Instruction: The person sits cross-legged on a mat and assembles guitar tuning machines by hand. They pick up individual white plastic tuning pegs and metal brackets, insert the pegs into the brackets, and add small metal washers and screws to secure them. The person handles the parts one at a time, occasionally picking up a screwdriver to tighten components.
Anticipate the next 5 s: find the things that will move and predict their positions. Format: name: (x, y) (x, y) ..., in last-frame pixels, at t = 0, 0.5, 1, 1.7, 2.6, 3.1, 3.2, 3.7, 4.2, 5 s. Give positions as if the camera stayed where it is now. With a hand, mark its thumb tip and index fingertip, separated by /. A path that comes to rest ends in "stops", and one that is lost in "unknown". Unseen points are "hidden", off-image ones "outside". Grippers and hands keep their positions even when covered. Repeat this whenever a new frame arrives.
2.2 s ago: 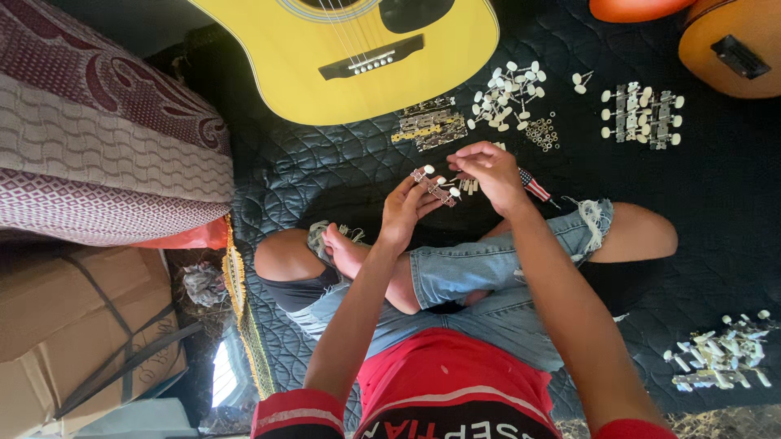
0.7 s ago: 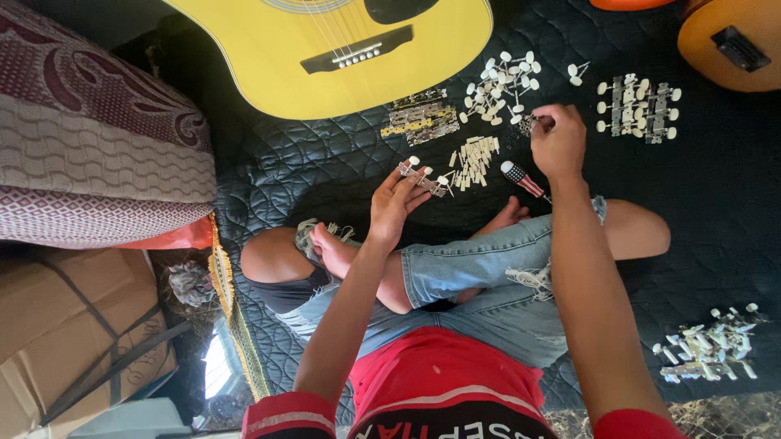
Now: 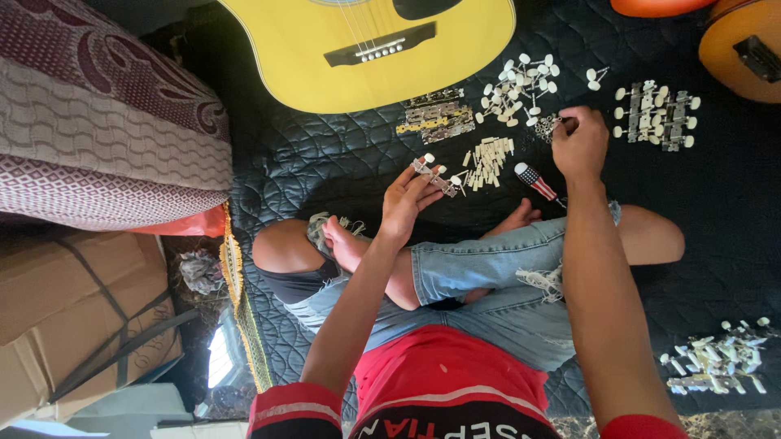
three-peg metal tuning machine with white knobs: (434, 178) (433, 179) (432, 177) (429, 176) (430, 178) (427, 179) (428, 179) (440, 193) (447, 199) (448, 199)
left hand: (428, 176)/(426, 159) (427, 178)/(426, 160) (424, 174)/(424, 160) (422, 174)/(424, 156) (423, 175)/(423, 155) (419, 175)/(423, 158) (419, 174)/(424, 157) (430, 187)/(443, 167) (441, 190)/(454, 177) (443, 191)/(453, 177)
right hand: (560, 126)/(563, 115) (561, 122)/(563, 117) (477, 183)/(477, 178) (449, 196)/(448, 197) (449, 195)/(451, 197) (448, 198)/(446, 197) (447, 198)/(446, 195) (456, 179)/(454, 168) (456, 178)/(447, 174) (458, 180)/(447, 176)

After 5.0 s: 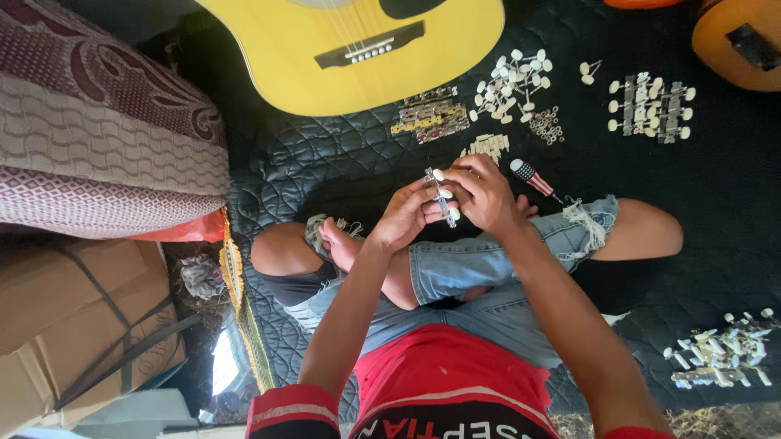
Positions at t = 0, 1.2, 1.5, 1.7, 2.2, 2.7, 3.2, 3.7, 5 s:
three-peg metal tuning machine with white knobs: (442, 198) (401, 170) (398, 169) (400, 169) (402, 169) (421, 173) (443, 186) (443, 189) (441, 182)
left hand: (437, 189)/(446, 175) (393, 169)/(393, 157) (391, 167)/(389, 161) (393, 168)/(392, 162) (394, 167)/(395, 161) (413, 169)/(416, 159) (435, 179)/(435, 173) (438, 180)/(436, 172) (433, 178)/(433, 161)
right hand: (450, 178)/(440, 175) (497, 151)/(498, 143) (479, 153)/(475, 139) (467, 170)/(465, 165) (438, 191)/(443, 182) (452, 170)/(454, 154) (452, 170)/(449, 160) stops

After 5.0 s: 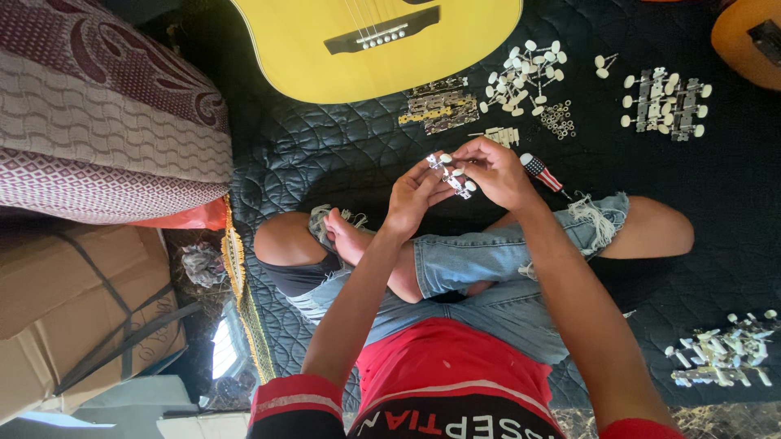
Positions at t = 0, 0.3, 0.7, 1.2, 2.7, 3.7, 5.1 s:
right hand: (457, 166)/(455, 153) (472, 156)/(467, 145) (602, 88)/(597, 82) (568, 121)/(562, 115) (557, 124)/(561, 120) (522, 147)/(526, 131) (431, 166)/(429, 163)

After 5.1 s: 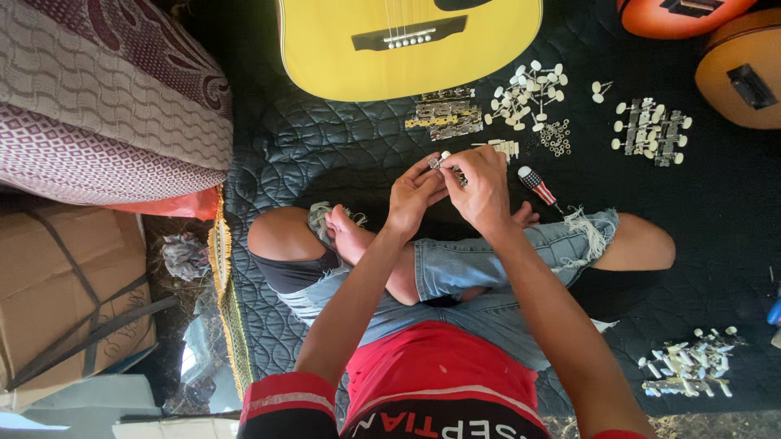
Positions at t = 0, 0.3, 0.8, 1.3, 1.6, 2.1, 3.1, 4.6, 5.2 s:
left hand: (442, 175)/(437, 155) (441, 172)/(436, 151) (438, 168)/(432, 149) (441, 171)/(433, 144) (446, 176)/(432, 142) (445, 177)/(431, 143) (449, 182)/(432, 146) (455, 184)/(449, 152) (453, 178)/(447, 152)
right hand: (444, 168)/(444, 165) (446, 164)/(447, 160) (446, 160)/(449, 154) (446, 156)/(450, 149) (449, 156)/(450, 148) (443, 158)/(446, 149) (440, 160)/(441, 157) (454, 169)/(456, 158) (455, 166)/(456, 155)

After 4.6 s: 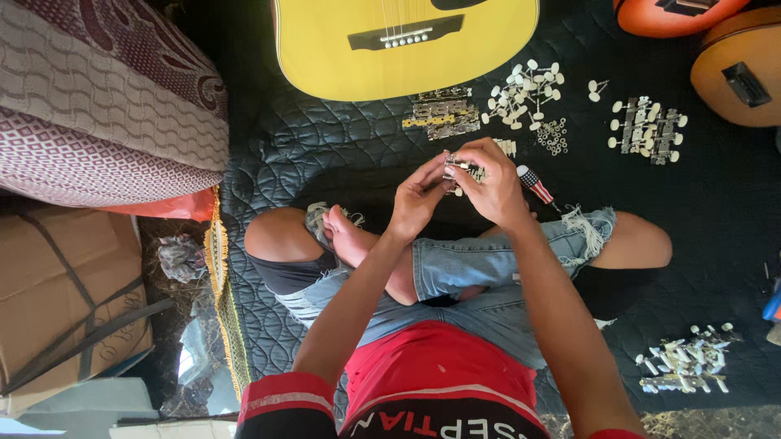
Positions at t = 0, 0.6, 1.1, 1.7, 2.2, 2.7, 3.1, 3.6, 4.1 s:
three-peg metal tuning machine with white knobs: (459, 173) (460, 174) (461, 181) (472, 223) (479, 261) (486, 281) (480, 281) (464, 250) (470, 253)
small metal tuner post: hidden hidden (434, 159) (445, 204) (468, 283) hidden hidden hidden hidden
left hand: (453, 184)/(447, 152) (451, 178)/(445, 152) (432, 170)/(436, 156) (448, 217)/(444, 186) (467, 285)/(462, 271) (469, 318)/(482, 303) (476, 294)/(485, 274) (453, 234)/(455, 225) (456, 232)/(456, 227)
right hand: (452, 169)/(454, 158) (453, 166)/(454, 155) (459, 180)/(462, 170) (469, 233)/(466, 238) (485, 295)/(481, 316) (484, 330)/(495, 333) (479, 309)/(488, 317) (472, 252)/(476, 211) (474, 241)/(473, 215)

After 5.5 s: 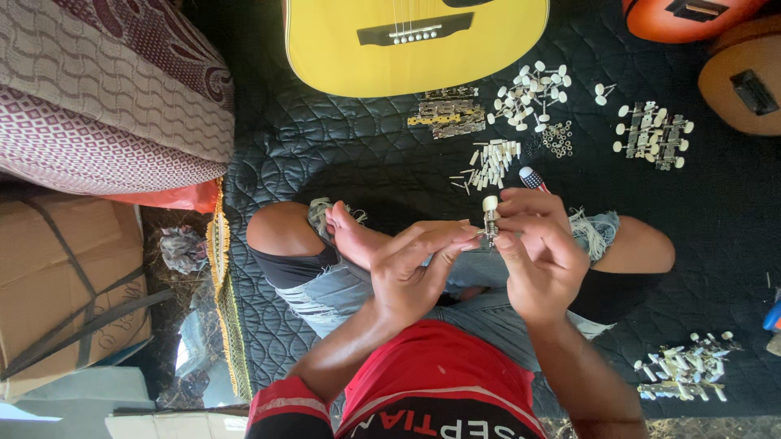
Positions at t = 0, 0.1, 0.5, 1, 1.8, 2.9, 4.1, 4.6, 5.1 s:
three-peg metal tuning machine with white knobs: (491, 223) (489, 223) (492, 230) (481, 236) (486, 219) (483, 213) (477, 198) stops
left hand: (473, 240)/(477, 236) (474, 242)/(479, 235) (477, 243)/(479, 237) (468, 234)/(470, 229) (475, 246)/(472, 226) (476, 237)/(473, 223) (471, 222)/(467, 214) (473, 220)/(466, 211) (469, 215)/(465, 210)
right hand: (498, 233)/(499, 225) (498, 232)/(499, 222) (496, 237)/(500, 226) (485, 249)/(489, 244) (487, 238)/(493, 228) (500, 212)/(493, 214) (496, 205)/(489, 204) (490, 206)/(484, 198) (487, 207)/(485, 200)

